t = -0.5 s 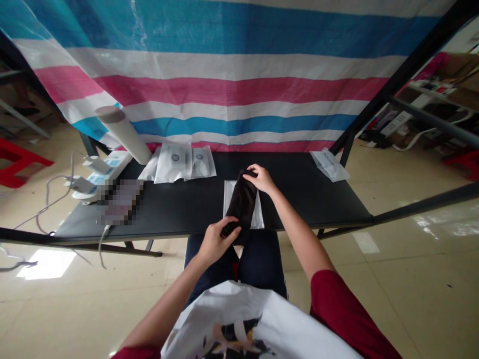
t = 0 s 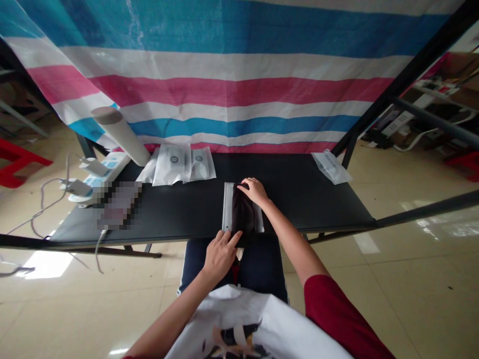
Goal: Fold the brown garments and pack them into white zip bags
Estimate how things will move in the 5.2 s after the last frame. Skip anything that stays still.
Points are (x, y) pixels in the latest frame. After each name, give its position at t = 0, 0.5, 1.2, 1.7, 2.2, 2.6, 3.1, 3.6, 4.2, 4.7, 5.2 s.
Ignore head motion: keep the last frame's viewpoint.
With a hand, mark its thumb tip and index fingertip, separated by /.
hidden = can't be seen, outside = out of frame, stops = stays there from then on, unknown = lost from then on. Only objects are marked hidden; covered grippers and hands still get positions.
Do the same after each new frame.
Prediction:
dark brown garment: (242, 211) (243, 208) (243, 198) (241, 194) (238, 188) (236, 191) (265, 174) (249, 210) hidden hidden hidden
white zip bag: (242, 207) (242, 207) (242, 207) (242, 207) (242, 206) (237, 211) (233, 213) (224, 207) (231, 208) stops
left hand: (234, 247)/(243, 232) (240, 238)/(244, 225) (243, 204)/(235, 190) (239, 207)/(233, 194) (240, 211)/(238, 201) (251, 210)/(248, 210) (253, 216)/(246, 221) (236, 206)/(236, 213) (250, 210)/(248, 219) (254, 229)/(250, 219) (250, 231)/(251, 234)
right hand: (238, 187)/(241, 186) (258, 187)/(255, 186) (245, 219)/(240, 209) (241, 207)/(236, 197) (239, 180)/(238, 182) (233, 199)/(234, 187) (262, 179)/(267, 172) (252, 209)/(249, 206) (242, 202)/(242, 203) (259, 203)/(255, 203) (251, 228)/(255, 225)

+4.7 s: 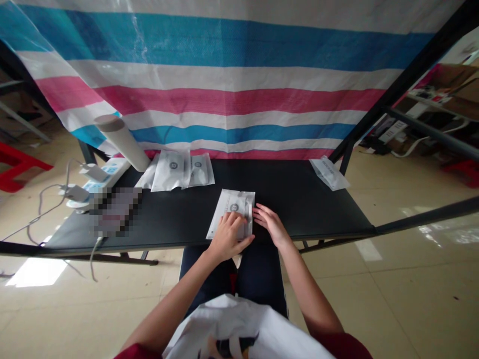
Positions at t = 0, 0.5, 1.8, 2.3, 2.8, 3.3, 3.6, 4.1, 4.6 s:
white zip bag: (233, 213) (232, 212) (210, 222) (175, 158) (186, 165) (196, 162) stops
white zip bag: (329, 174) (329, 174) (329, 174) (329, 174) (329, 174) (329, 174) (329, 174) (329, 173) (302, 175)
left hand: (252, 236)/(248, 226) (247, 238)/(249, 242) (194, 235)/(211, 217) (169, 161)/(179, 146) (178, 177)/(183, 159) (211, 180)/(208, 162) (220, 184)/(216, 164) (213, 221)/(209, 204) (214, 221)/(211, 206)
right hand: (257, 210)/(253, 209) (249, 235)/(253, 232) (239, 209)/(239, 211) (238, 209)/(238, 212) (239, 210)/(238, 213) (237, 212)/(237, 214) (243, 207)/(242, 207) (325, 183)/(333, 183) (297, 187)/(301, 187)

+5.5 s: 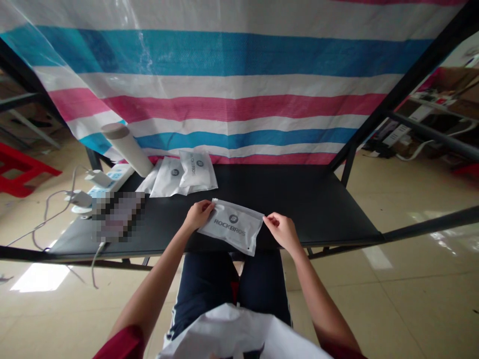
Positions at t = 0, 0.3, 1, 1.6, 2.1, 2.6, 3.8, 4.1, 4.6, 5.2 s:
white zip bag: (232, 226) (243, 241) (233, 223) (231, 219) (234, 221) (235, 224) (237, 231) stops
dark brown garment: hidden hidden hidden hidden (256, 215) (242, 210) (240, 203) (244, 213) (243, 212) (231, 213)
left hand: (215, 204)/(215, 208) (233, 206)/(232, 212) (238, 192)/(238, 195) (230, 216)/(228, 200) (237, 221)/(234, 204) (235, 220)/(225, 199) (219, 208)/(223, 201) (234, 218)/(232, 216) (240, 227)/(236, 227) (213, 231)/(205, 214)
right hand: (263, 218)/(265, 224) (236, 204)/(236, 207) (252, 242)/(250, 249) (245, 221)/(242, 221) (254, 211)/(255, 214) (261, 207)/(259, 209) (276, 204)/(269, 208) (262, 208)/(258, 210) (261, 213)/(259, 213) (253, 225)/(259, 206)

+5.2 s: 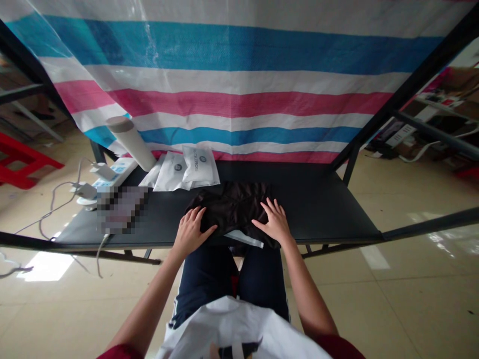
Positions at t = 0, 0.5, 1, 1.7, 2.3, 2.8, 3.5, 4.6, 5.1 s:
left hand: (215, 225)/(208, 209) (215, 225)/(207, 207) (215, 226)/(206, 208) (215, 226)/(207, 209) (215, 226)/(206, 208) (214, 225)/(205, 208) (171, 215)/(164, 205) stops
right hand: (254, 221)/(261, 203) (262, 247)/(263, 264) (271, 234)/(271, 243) (266, 232)/(266, 221) (269, 232)/(268, 221) (270, 233)/(270, 226) (328, 213)/(335, 207) (355, 212)/(369, 217) (355, 213)/(370, 215)

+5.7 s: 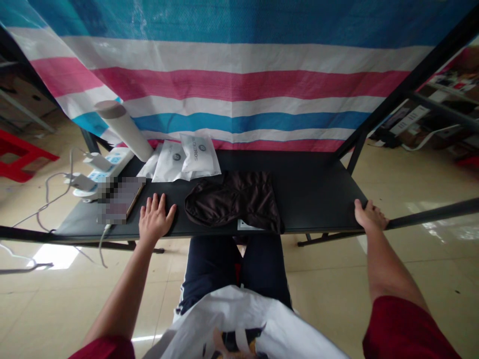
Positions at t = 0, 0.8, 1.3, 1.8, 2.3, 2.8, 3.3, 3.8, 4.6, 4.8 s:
dark brown garment: (233, 199) (233, 199) (236, 199) (250, 197) (250, 200) (246, 214) (245, 206) (248, 203) (244, 196) (244, 196)
right hand: (358, 201)/(372, 202) (357, 202)/(371, 202) (357, 201)/(370, 202) (356, 201)/(370, 202) (321, 201)/(330, 189) (281, 247)/(266, 225) (273, 235)/(271, 227) (274, 225)/(273, 222) (263, 199)/(267, 186) (263, 197)/(263, 186)

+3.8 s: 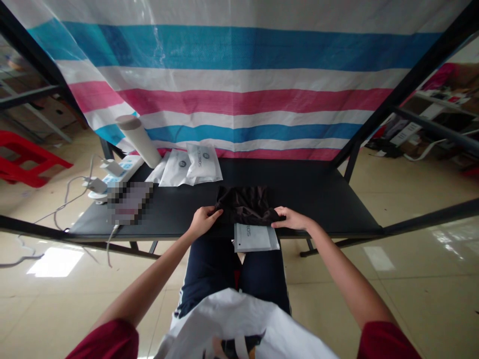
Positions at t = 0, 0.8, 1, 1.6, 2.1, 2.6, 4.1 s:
left hand: (222, 210)/(214, 220) (221, 205)/(218, 200) (220, 206)/(218, 202) (221, 205)/(218, 198) (216, 209)/(222, 212) (219, 212)/(219, 211) (237, 245)/(250, 235)
right hand: (271, 227)/(271, 225) (261, 204)/(266, 191) (262, 202)/(262, 192) (266, 203)/(263, 198) (270, 202)/(267, 205) (261, 208)/(265, 197) (243, 195)/(246, 189)

